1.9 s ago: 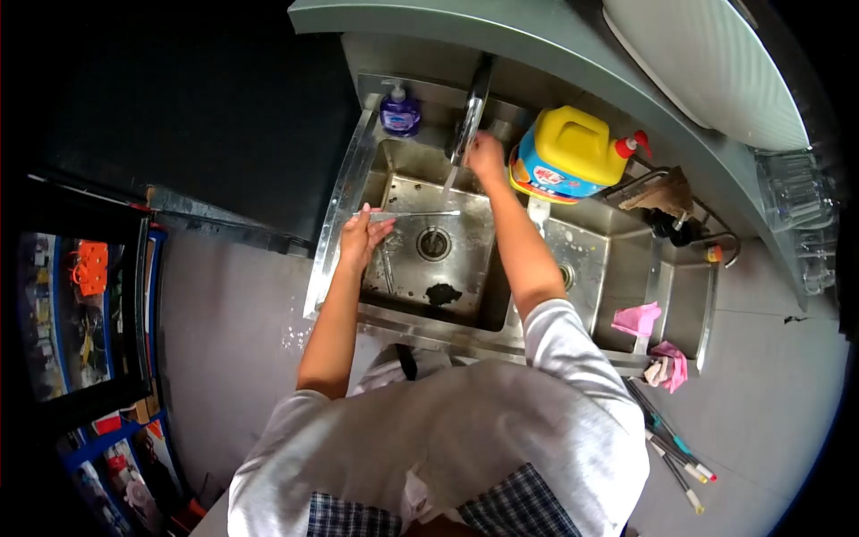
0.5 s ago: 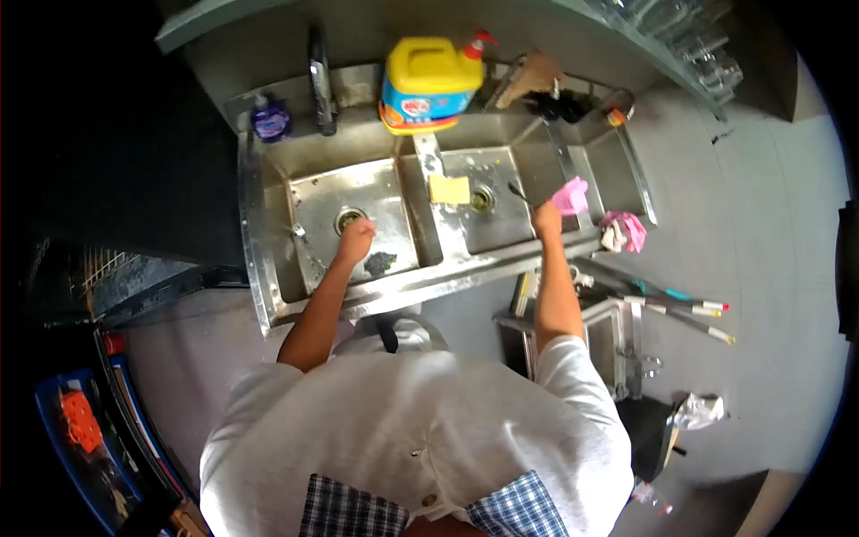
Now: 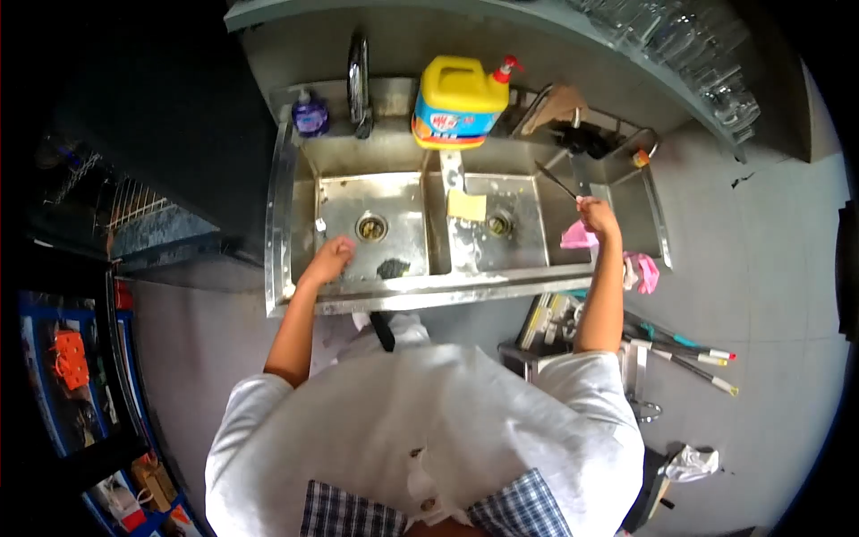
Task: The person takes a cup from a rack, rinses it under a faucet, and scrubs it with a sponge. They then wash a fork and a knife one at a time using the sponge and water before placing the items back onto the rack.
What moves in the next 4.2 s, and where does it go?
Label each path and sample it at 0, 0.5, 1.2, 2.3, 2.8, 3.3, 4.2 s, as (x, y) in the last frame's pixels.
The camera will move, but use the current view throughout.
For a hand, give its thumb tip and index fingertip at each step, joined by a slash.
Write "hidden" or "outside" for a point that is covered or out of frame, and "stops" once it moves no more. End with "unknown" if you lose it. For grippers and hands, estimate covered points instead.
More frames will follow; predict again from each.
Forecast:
steel table knife: (562, 185) (520, 167) (494, 146) hidden hidden hidden hidden
yellow sponge: (466, 205) (466, 205) (466, 205) (466, 205) (466, 205) (466, 205) (444, 196)
left hand: (350, 252)/(354, 248) (456, 232)/(459, 233) (436, 202)/(429, 225) (319, 218)/(322, 221) (332, 236)/(335, 238) (345, 261)/(342, 263) (332, 236)/(330, 239)
right hand: (578, 202)/(578, 211) (534, 199)/(528, 210) (485, 154)/(471, 161) unknown

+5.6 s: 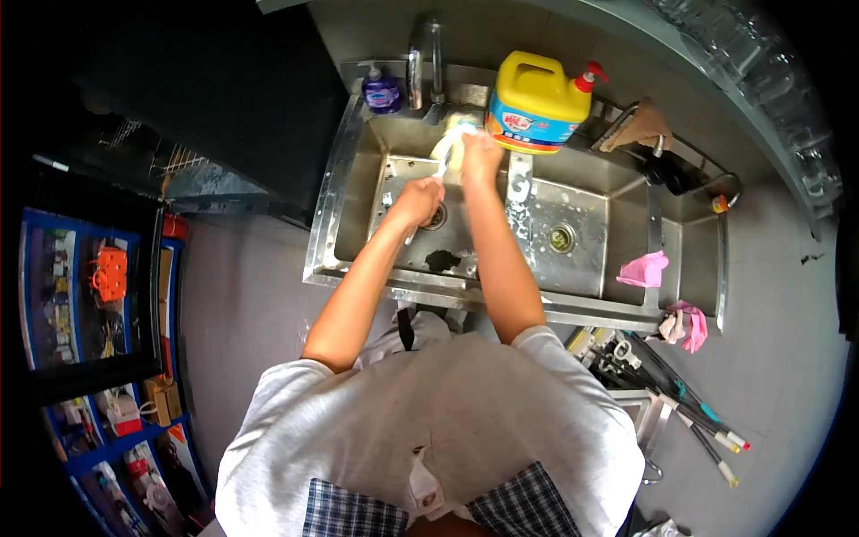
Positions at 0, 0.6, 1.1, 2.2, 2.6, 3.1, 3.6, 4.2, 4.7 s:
steel table knife: (432, 188) (440, 187) (427, 173) (416, 174) (393, 171) (425, 187) (425, 200) (431, 173) (397, 172)
yellow sponge: (455, 141) (449, 160) (464, 191) (438, 210) (491, 218) (488, 237) (490, 154) hidden hidden
left hand: (439, 184)/(440, 197) (438, 194)/(436, 209) (420, 166)/(435, 169) (408, 153)/(408, 158) (375, 148)/(374, 153) (393, 168)/(394, 169) (419, 167)/(421, 169) (417, 142)/(426, 144) (387, 163)/(389, 168)
right hand: (466, 135)/(467, 132) (457, 151)/(458, 149) (464, 186)/(466, 178) (430, 210)/(429, 209) (484, 217)/(481, 214) (488, 238)/(488, 236) (481, 160)/(495, 148) (434, 174)/(432, 180) (408, 170)/(413, 175)

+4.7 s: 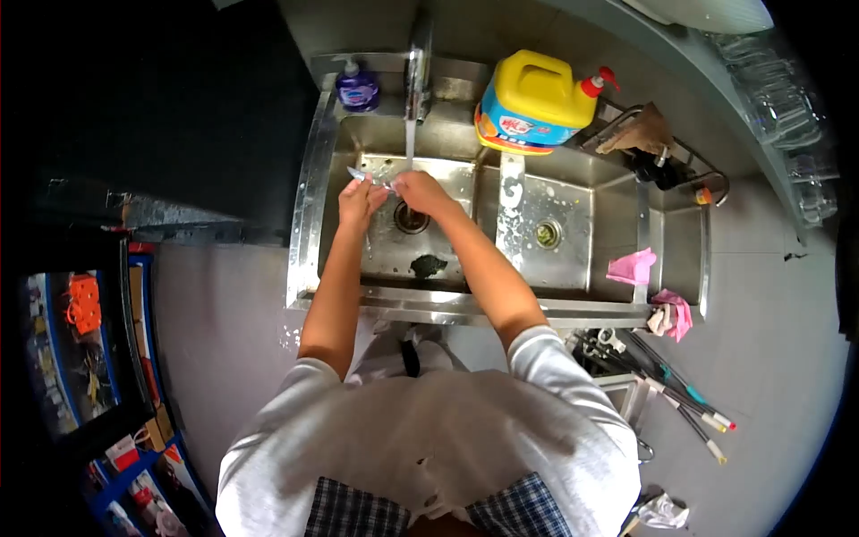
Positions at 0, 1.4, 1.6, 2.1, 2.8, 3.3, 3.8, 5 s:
steel table knife: (384, 185) (388, 182) (381, 188) (404, 184) (408, 181) (405, 178) (408, 173) (418, 174)
left hand: (371, 175)/(374, 179) (362, 197)/(363, 198) (354, 204)/(357, 205) (385, 209)/(388, 209) (408, 199)/(402, 196) (406, 195)/(402, 191) (410, 193)/(402, 192) (416, 192)/(412, 181)
right hand: (397, 184)/(402, 187) (423, 155)/(423, 162) (406, 169)/(405, 170) (409, 171)/(406, 177) (409, 166)/(410, 165) (403, 165)/(407, 162) (412, 157)/(418, 153) (434, 159)/(437, 157)

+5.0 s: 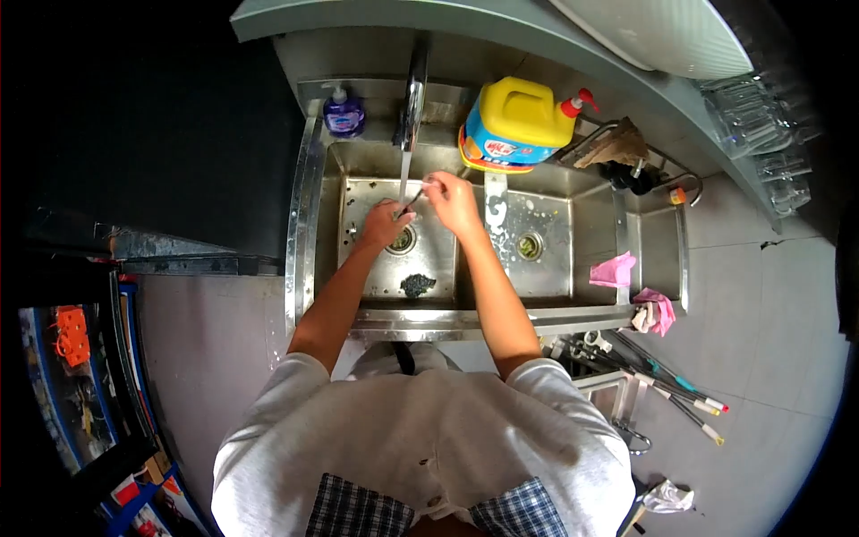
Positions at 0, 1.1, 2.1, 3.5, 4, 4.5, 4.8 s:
steel table knife: (412, 200) (489, 245) (466, 266) hidden hidden hidden hidden
left hand: (408, 216)/(403, 206) (409, 154)/(408, 148) (442, 288)/(433, 285) (362, 301)/(361, 275) unknown
right hand: (430, 187)/(432, 184) (514, 236)/(514, 236) (509, 262)/(512, 261) unknown

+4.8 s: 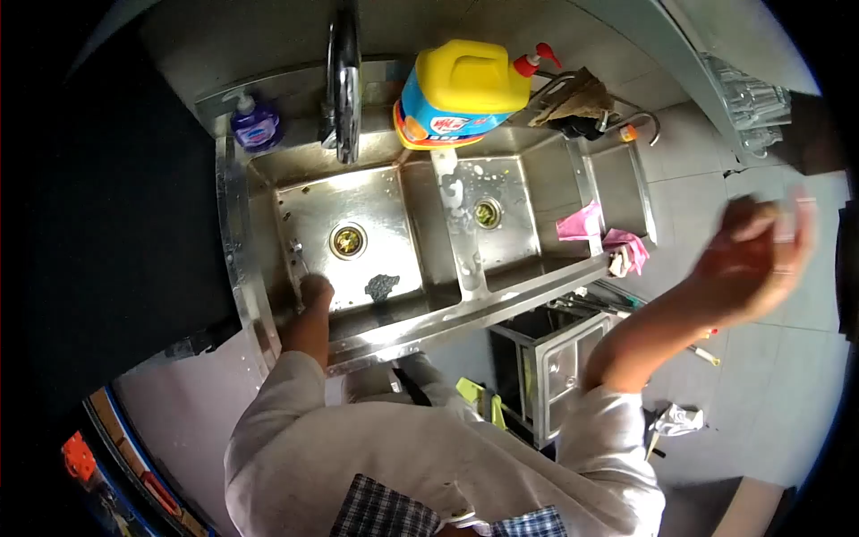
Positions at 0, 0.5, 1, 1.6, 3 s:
steel fork: (302, 260) (331, 246) (378, 224) (380, 208) (393, 246)
yellow sponge: (465, 249) (465, 249) (465, 249) (463, 238) (406, 206)
left hand: (319, 279)/(313, 282) (328, 286)/(327, 292) (370, 263)/(370, 254) (398, 259)/(396, 254) (394, 285)/(398, 283)
right hand: (774, 213)/(781, 180) (602, 233)/(599, 223) (494, 232)/(495, 236) (458, 232)/(463, 231) (424, 203)/(393, 199)

